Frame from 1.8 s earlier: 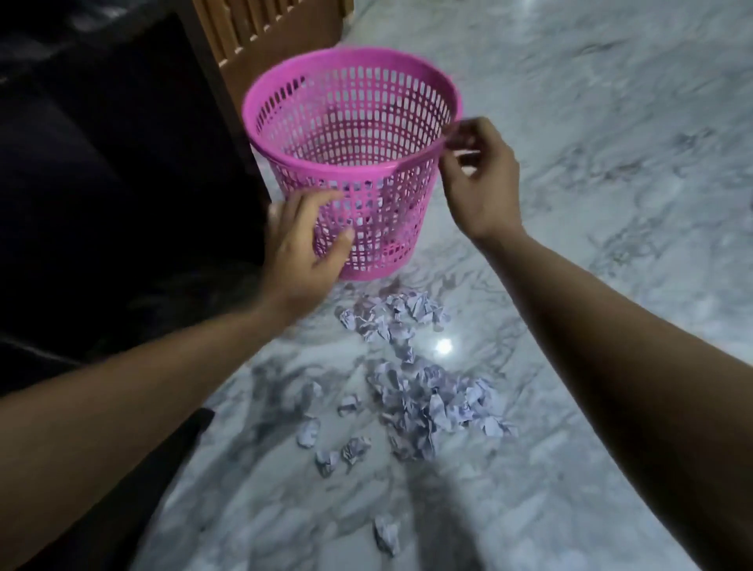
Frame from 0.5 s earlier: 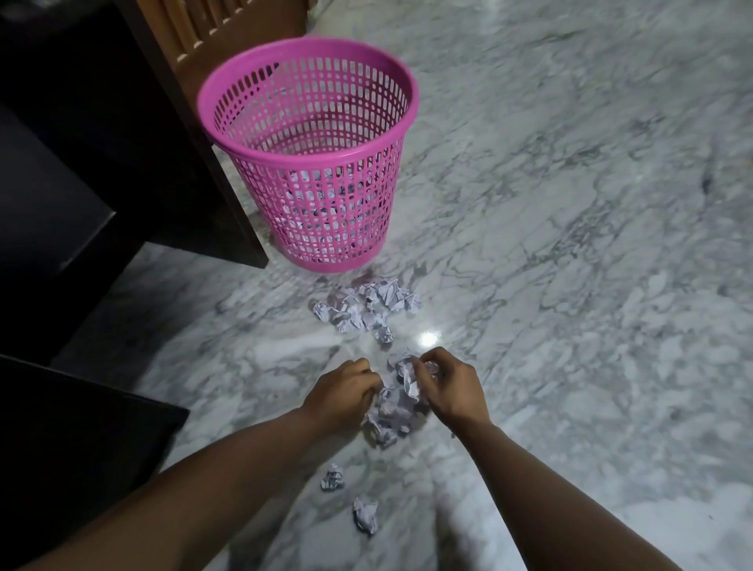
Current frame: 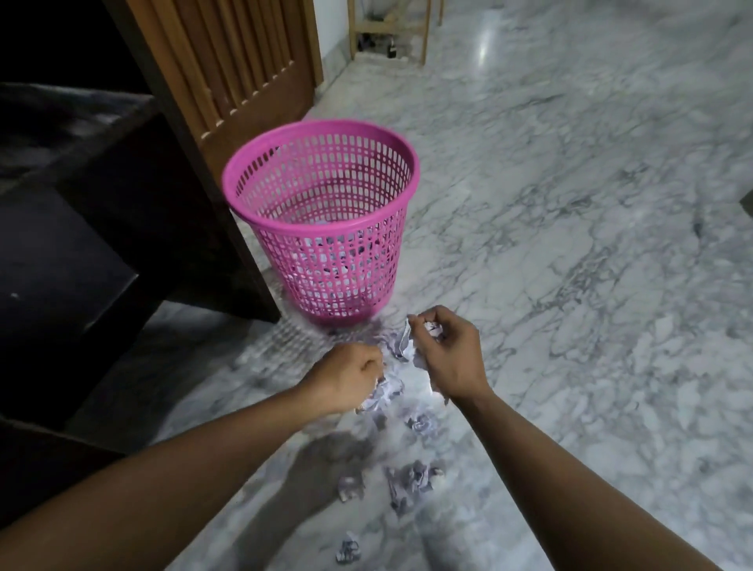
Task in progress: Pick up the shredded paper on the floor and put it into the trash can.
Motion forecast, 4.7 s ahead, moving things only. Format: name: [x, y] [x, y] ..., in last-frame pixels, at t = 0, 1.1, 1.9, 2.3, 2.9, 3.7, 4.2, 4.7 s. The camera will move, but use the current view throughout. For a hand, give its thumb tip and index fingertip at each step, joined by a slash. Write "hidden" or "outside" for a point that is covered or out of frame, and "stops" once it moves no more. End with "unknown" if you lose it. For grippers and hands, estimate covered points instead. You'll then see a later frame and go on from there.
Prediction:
bunch of crumpled paper scraps: [414, 480] [414, 480] [414, 480] [418, 483] [448, 484] [449, 554] [436, 522] [379, 524]
left hand: [370, 362]/[365, 378] [311, 163]/[314, 144] [365, 549]/[368, 529] outside/[390, 510] outside outside outside outside
right hand: [411, 318]/[419, 337] [407, 162]/[396, 158] [405, 541]/[409, 536] [418, 493]/[420, 456] [446, 480]/[444, 484] [438, 557]/[452, 535] [427, 515]/[435, 518] [369, 532]/[382, 506]

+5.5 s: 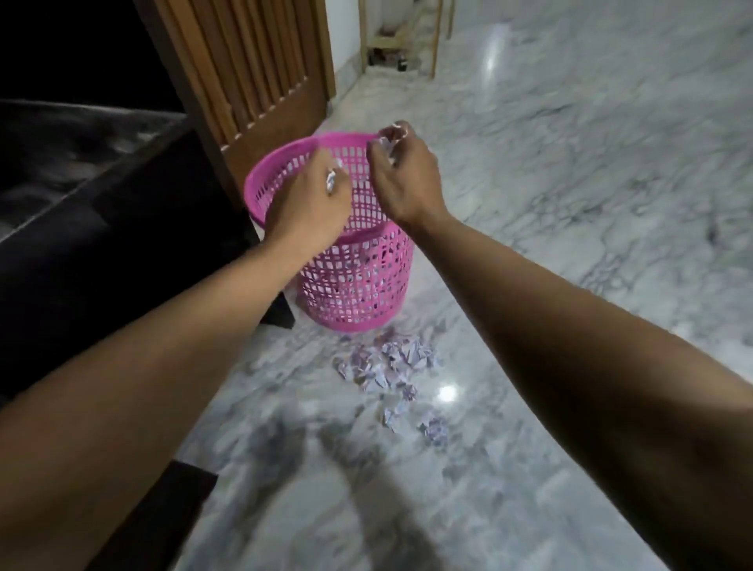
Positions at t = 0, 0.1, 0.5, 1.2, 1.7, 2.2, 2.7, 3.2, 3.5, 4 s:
bunch of crumpled paper scraps: [392, 141] [365, 135] hidden hidden hidden hidden hidden hidden hidden hidden
bunch of crumpled paper scraps: [366, 370] [366, 370] [366, 370] [366, 370] [366, 370] [368, 368] [374, 410] [395, 365] [335, 138] hidden
crumpled white paper scraps: [434, 430] [434, 430] [434, 430] [448, 424] [424, 392] [425, 392] [408, 388] [430, 354] [400, 133] hidden
left hand: [342, 169]/[336, 178] [345, 166]/[333, 164] [379, 280]/[378, 279] [393, 425]/[390, 435] [403, 421]/[388, 417] [353, 380]/[362, 338] [374, 414]/[379, 402] [386, 360]/[391, 366] [318, 140]/[327, 154] [389, 261]/[393, 248]
right hand: [375, 136]/[377, 146] [347, 130]/[375, 127] [437, 247]/[434, 242] [446, 423]/[449, 435] [407, 390]/[421, 385] [418, 393]/[441, 397] [396, 387]/[407, 387] [418, 346]/[430, 360] [384, 119]/[384, 141] [449, 235]/[439, 232]

